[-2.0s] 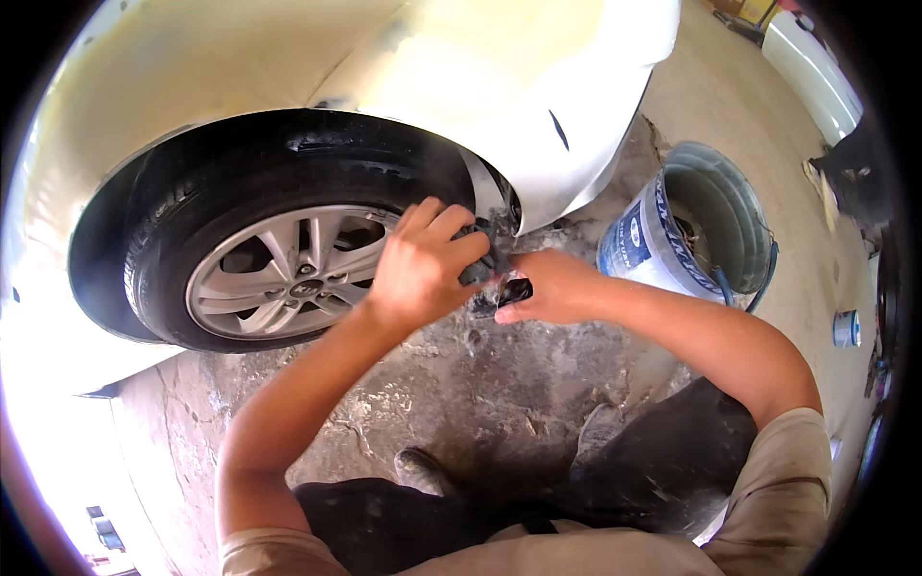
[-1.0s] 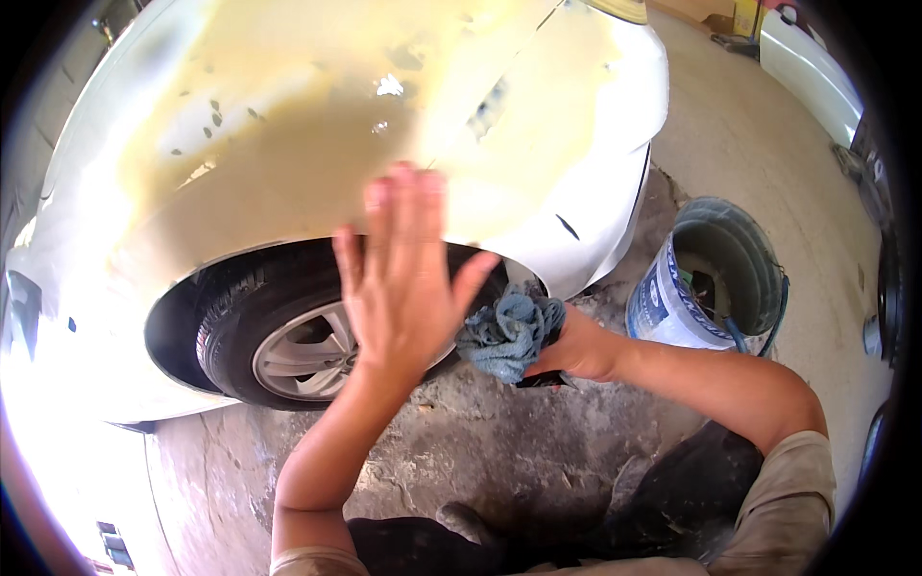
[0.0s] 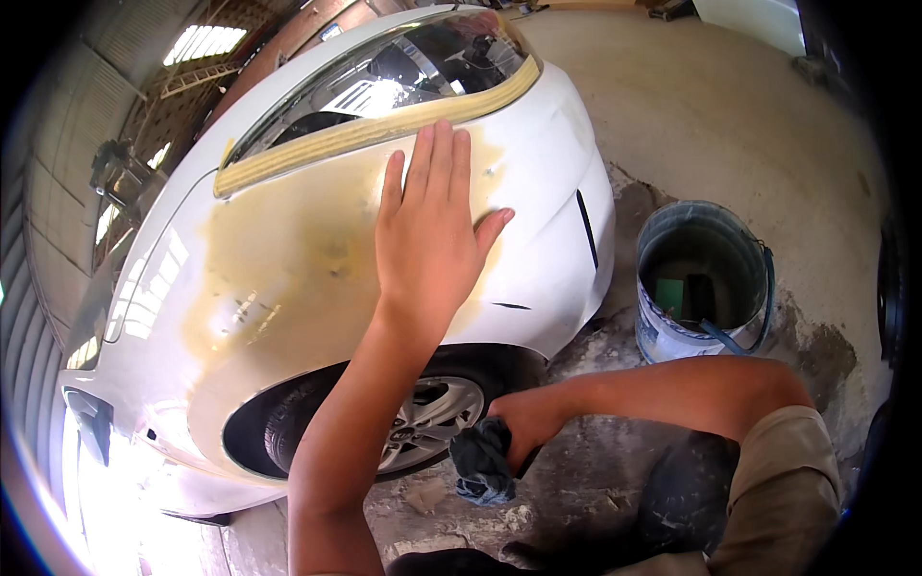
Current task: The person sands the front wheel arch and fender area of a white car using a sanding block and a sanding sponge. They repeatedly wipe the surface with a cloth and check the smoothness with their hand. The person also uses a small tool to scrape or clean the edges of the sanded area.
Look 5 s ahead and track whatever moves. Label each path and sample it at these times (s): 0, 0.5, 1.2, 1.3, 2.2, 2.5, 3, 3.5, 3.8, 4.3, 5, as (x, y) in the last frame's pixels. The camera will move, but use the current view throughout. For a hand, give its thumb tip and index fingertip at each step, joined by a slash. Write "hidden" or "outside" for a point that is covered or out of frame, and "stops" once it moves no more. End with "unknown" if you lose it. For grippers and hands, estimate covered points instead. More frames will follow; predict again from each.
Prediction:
blue-gray cloth: (481, 461) (658, 295) hidden hidden hidden hidden hidden hidden hidden hidden hidden
small black sanding block: (526, 461) (548, 411) stops
long sanding block with black sandpaper: hidden hidden hidden hidden (600, 285) (588, 354) (724, 261) hidden hidden hidden (713, 216)
left hand: (500, 210)/(459, 137) (436, 355)/(410, 293) (399, 441)/(365, 396) (409, 459)/(378, 414) (609, 299)/(602, 292) (572, 373)/(563, 363) (548, 326)/(513, 278) (463, 343)/(405, 317) (468, 303)/(395, 264) (476, 256)/(410, 204) (251, 403)/(215, 391)
right hand: (508, 480)/(501, 461) (685, 320)/(667, 293) (695, 327)/(698, 313) (693, 327)/(696, 315) (596, 264)/(591, 274) (598, 338)/(592, 332) (735, 261)/(715, 253) (701, 312)/(697, 312) (696, 313)/(697, 313) (706, 310)/(714, 305) (706, 227)/(705, 218)

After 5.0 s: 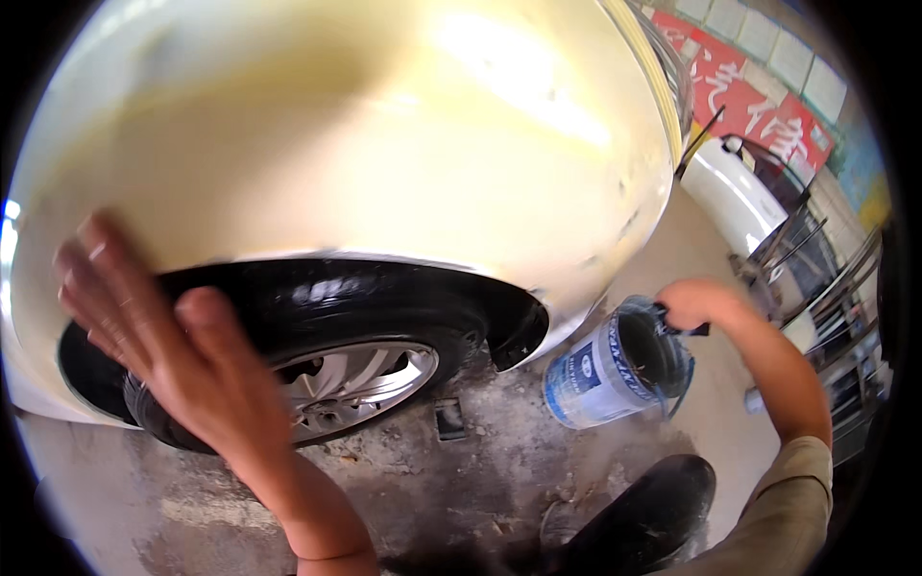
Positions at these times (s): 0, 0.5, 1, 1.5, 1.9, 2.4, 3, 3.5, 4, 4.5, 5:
long sanding block with black sandpaper: (680, 320) (628, 345) (500, 394) (544, 369) (546, 347) (570, 336) (551, 347) (612, 316) (593, 299) (592, 281) (607, 277)
left hand: (203, 269)/(124, 190) (556, 379)/(562, 317) (472, 400)/(455, 384) (521, 378)/(506, 371) (517, 342)/(496, 359) (550, 318)/(524, 351) (502, 328)/(496, 353) (567, 413)/(525, 329) (554, 325)/(563, 278) (540, 311)/(554, 276) (562, 298)/(572, 264)
right hand: (675, 324)/(671, 318) (486, 400)/(478, 399) (490, 388)/(476, 365) (541, 385)/(529, 350) (552, 382)/(527, 323) (582, 366)/(549, 339) (604, 417)/(573, 313) (625, 291)/(625, 273) (615, 262)/(613, 248) (616, 236)/(622, 227) (629, 231)/(630, 217)

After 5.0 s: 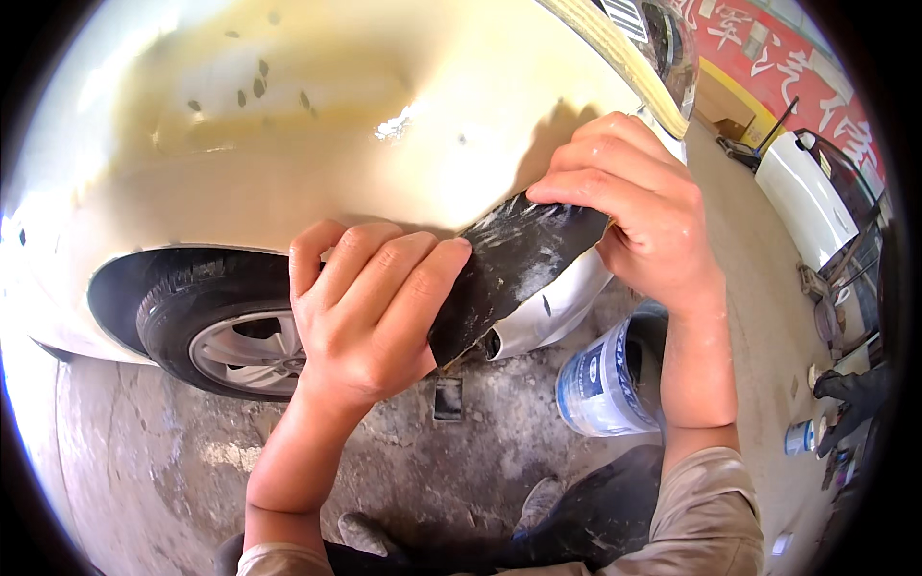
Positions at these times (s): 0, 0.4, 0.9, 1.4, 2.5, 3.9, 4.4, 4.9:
long sanding block with black sandpaper: (511, 266) (527, 257) (555, 235) (526, 253) (477, 226) (495, 215) (504, 205) (516, 224)
left hand: (440, 287)/(447, 248) (457, 280)/(463, 241) (471, 264)/(486, 219) (438, 288)/(451, 244) (429, 243)/(440, 217) (440, 240)/(465, 206) (448, 229)/(474, 196) (467, 242)/(487, 206)
right hand: (577, 209)/(549, 186) (585, 199)/(565, 179) (609, 184)/(587, 162) (573, 202)/(558, 180) (539, 201)/(565, 196) (558, 199)/(582, 193) (564, 196)/(578, 184) (579, 194)/(569, 175)

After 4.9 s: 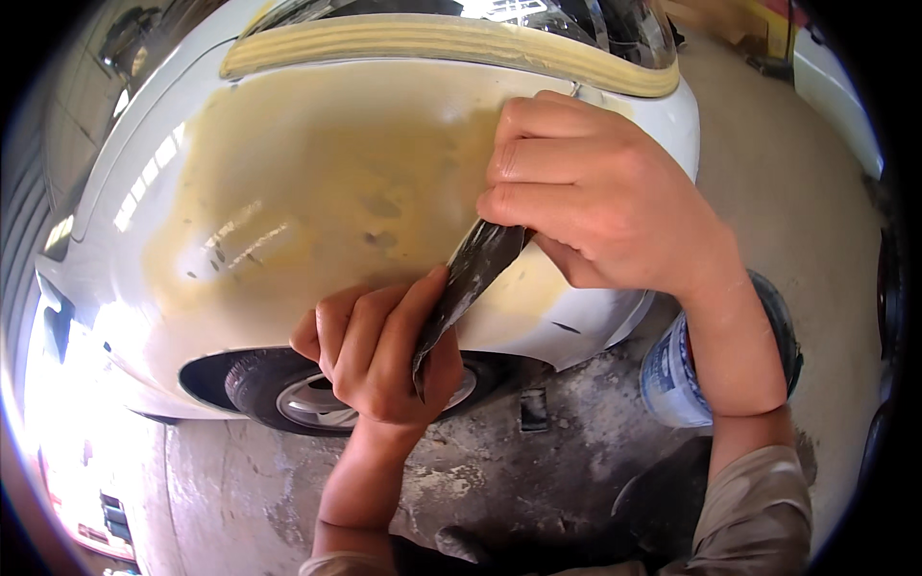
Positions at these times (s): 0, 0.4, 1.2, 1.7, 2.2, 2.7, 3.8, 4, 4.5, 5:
long sanding block with black sandpaper: (475, 274) (543, 204) (543, 204) (589, 140) (537, 178) (509, 181) (508, 198) (564, 149) (528, 198) (499, 257)
left hand: (439, 300)/(438, 268) (492, 259)/(482, 215) (485, 253)/(482, 215) (515, 189)/(529, 167) (490, 217)/(486, 201) (473, 205)/(479, 193) (475, 234)/(470, 217) (500, 204)/(499, 194) (478, 252)/(477, 219) (446, 306)/(445, 262)
right hand: (547, 214)/(514, 206) (594, 160)/(545, 135) (595, 156)/(547, 138) (619, 114)/(583, 85) (593, 122)/(553, 105) (566, 127)/(548, 109) (547, 127)/(511, 110) (579, 118)/(543, 94) (574, 126)/(545, 116) (545, 181)/(514, 167)

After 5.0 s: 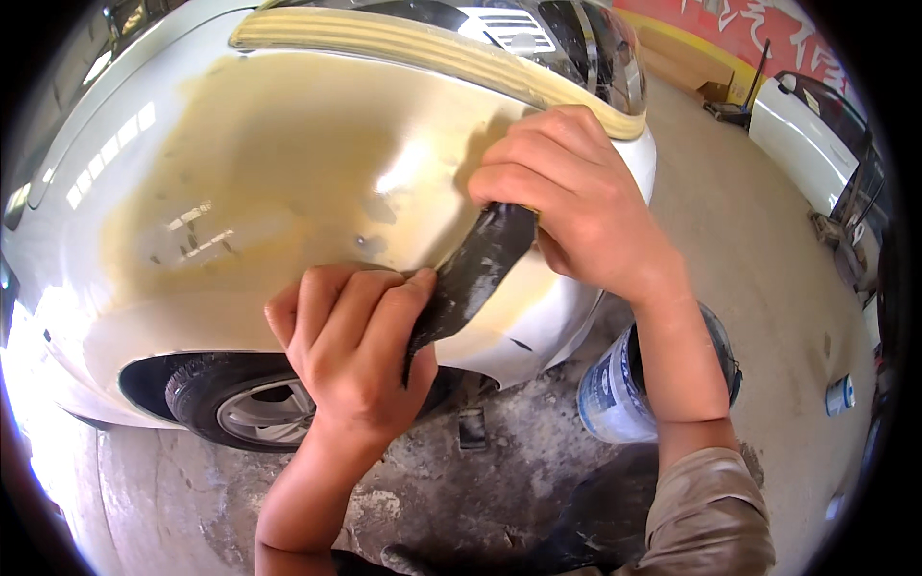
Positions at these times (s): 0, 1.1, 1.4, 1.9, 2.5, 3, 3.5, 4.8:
long sanding block with black sandpaper: (473, 274) (506, 216) (537, 182) (557, 169) (543, 202) (525, 221) (482, 217) (432, 270)
left hand: (416, 318)/(421, 274) (455, 261)/(456, 230) (470, 238)/(477, 210) (471, 229)/(481, 217) (450, 263)/(460, 236) (437, 272)/(446, 244) (414, 264)/(430, 254) (405, 290)/(406, 295)
right hand: (518, 206)/(497, 190) (549, 160)/(522, 137) (555, 156)/(524, 139) (573, 146)/(557, 126) (561, 161)/(541, 141) (545, 168)/(532, 152) (518, 163)/(516, 160) (504, 199)/(475, 187)

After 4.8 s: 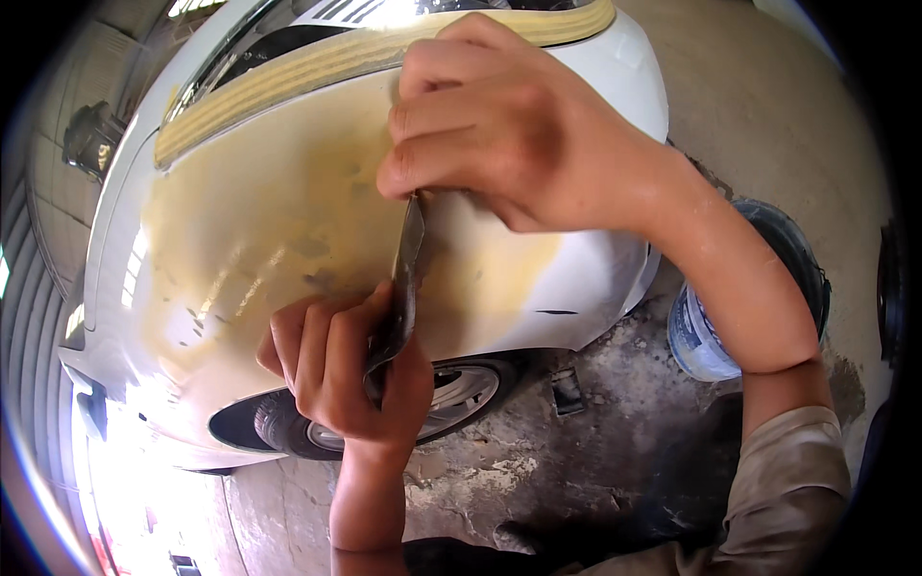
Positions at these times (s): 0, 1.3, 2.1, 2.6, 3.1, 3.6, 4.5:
long sanding block with black sandpaper: (406, 274) (470, 462) (466, 447) (476, 441) (622, 343) (783, 212) hidden
left hand: (392, 299)/(388, 306) (443, 459)/(444, 446) (448, 467)/(445, 439) (455, 462)/(457, 433) (599, 370)/(595, 359) (701, 335)/(718, 255) (452, 392)/(410, 352)
right hand: (464, 168)/(417, 172) (428, 397)/(337, 358) (476, 228)/(421, 138) (596, 163)/(583, 70) (690, 374)/(678, 296) (764, 224)/(749, 207) (737, 343)/(740, 335)

